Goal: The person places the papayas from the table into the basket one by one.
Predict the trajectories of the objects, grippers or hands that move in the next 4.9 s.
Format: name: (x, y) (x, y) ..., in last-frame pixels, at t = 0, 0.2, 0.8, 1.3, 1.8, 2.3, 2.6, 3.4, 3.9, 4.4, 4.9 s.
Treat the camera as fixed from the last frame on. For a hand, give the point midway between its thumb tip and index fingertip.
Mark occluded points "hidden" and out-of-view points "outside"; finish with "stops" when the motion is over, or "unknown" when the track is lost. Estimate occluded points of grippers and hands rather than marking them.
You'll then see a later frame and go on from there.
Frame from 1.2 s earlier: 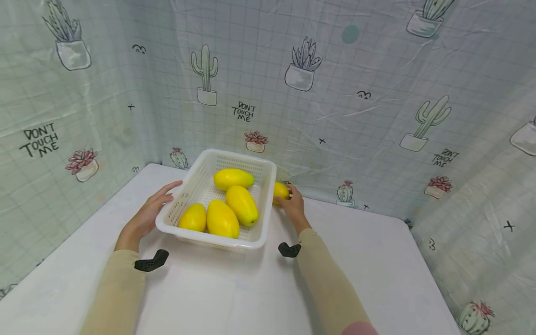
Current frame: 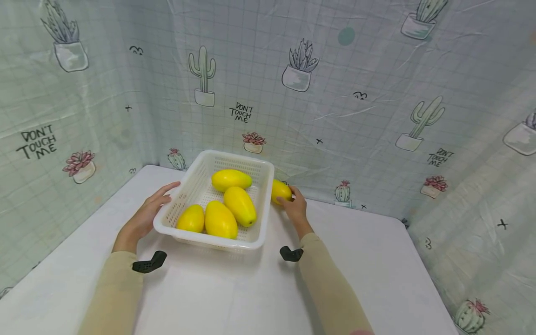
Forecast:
small yellow papaya: (280, 192) (280, 190) (282, 189) (283, 187) (286, 186) (288, 182) (285, 179) (275, 177) (270, 177) (269, 177) (265, 178)
right hand: (282, 192) (282, 191) (285, 190) (287, 189) (289, 189) (290, 184) (288, 181) (278, 179) (276, 178) (274, 177) (269, 177)

